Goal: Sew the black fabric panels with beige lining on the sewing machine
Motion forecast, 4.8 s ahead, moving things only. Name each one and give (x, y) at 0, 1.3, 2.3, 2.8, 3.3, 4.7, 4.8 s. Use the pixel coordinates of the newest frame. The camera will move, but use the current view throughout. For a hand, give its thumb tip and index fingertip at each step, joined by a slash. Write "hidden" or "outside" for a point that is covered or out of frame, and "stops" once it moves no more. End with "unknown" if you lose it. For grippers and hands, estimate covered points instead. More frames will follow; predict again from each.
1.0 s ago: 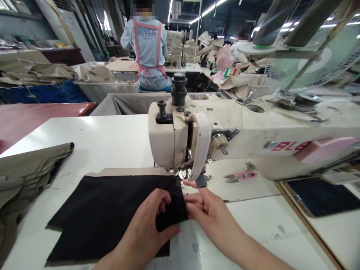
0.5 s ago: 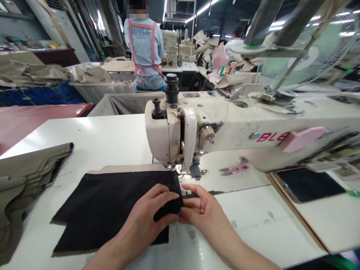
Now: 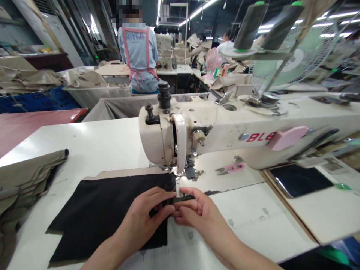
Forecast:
black fabric panel with beige lining: (111, 211) (114, 208) (113, 206) (114, 184) hidden (150, 217) (155, 217)
left hand: (173, 208)/(180, 195) (170, 221)/(178, 209) (163, 196)/(171, 184) (161, 172)/(163, 172) unknown
right hand: (176, 208)/(180, 192) (172, 209)/(168, 218) (176, 211)/(169, 216) (175, 195)/(167, 189) (185, 198)/(174, 185) (173, 194)/(170, 192) (173, 202)/(175, 188)

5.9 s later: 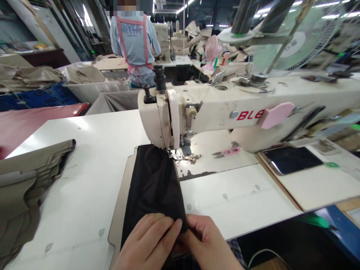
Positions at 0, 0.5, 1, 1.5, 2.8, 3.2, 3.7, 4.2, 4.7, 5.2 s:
black fabric panel with beige lining: (152, 204) (153, 206) (153, 207) (147, 181) (138, 151) (132, 169) (129, 172) (126, 172) (120, 175) (121, 173)
left hand: (172, 240)/(189, 219) (171, 244)/(184, 231) (168, 256)/(182, 241) (172, 189)/(176, 169) (158, 165)/(157, 168) (159, 156)/(156, 167) (162, 187)/(174, 175) (166, 171)/(173, 165) (166, 162)/(166, 166) (164, 158)/(165, 161)
right hand: (170, 231)/(166, 244) (174, 238)/(172, 252) (188, 236)/(179, 217) (176, 207)/(172, 211) (188, 186)/(178, 170) (180, 213)/(171, 187) (171, 187)/(168, 170) (168, 168)/(167, 170) (172, 193)/(168, 170) (174, 184)/(167, 165)

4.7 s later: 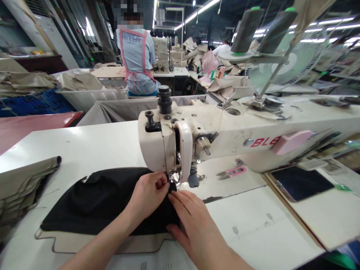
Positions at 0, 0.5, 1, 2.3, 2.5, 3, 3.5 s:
black fabric panel with beige lining: (111, 206) (112, 204) (109, 201) (110, 187) (107, 190) (108, 189) (104, 194)
right hand: (173, 227)/(168, 197) (176, 216)/(167, 191) (176, 213)/(169, 188) (187, 212)/(168, 192) (189, 212)/(168, 191) (190, 211)/(170, 190) (191, 202)/(170, 191)

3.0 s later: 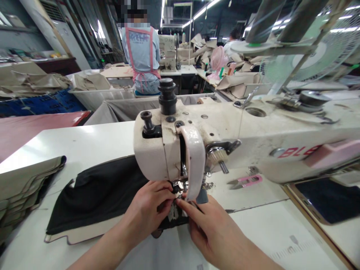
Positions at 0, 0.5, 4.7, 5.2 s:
right hand: (197, 226)/(173, 199) (198, 214)/(174, 200) unknown

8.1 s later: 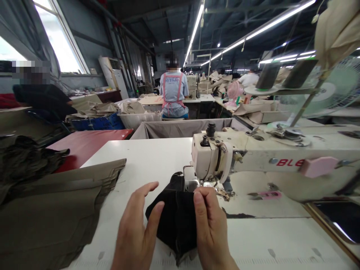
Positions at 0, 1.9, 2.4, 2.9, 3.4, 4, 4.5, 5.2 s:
black fabric panel with beige lining: (175, 218) (181, 205) (174, 195) (178, 188) (156, 182) (185, 211) (192, 207) (194, 213)
right hand: (199, 195)/(193, 201) (214, 220)/(201, 210) (216, 225)/(198, 201) (217, 227)/(199, 196) (201, 233)/(198, 192) (207, 200)/(197, 195) (198, 223)/(195, 216) (201, 227)/(198, 224)

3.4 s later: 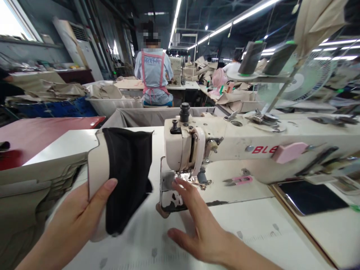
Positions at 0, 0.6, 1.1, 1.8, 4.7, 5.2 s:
black fabric panel with beige lining: (117, 180) (151, 212) (160, 207) (162, 213) (157, 244) (159, 254)
left hand: (121, 179)/(118, 190) (117, 183)/(99, 169) (154, 217)/(163, 207) (154, 215)/(159, 219) unknown
right hand: (171, 231)/(171, 186) (178, 197)/(169, 191) (165, 225)/(162, 218) (169, 229)/(165, 228) (167, 238)/(169, 241) (181, 254)/(185, 265)

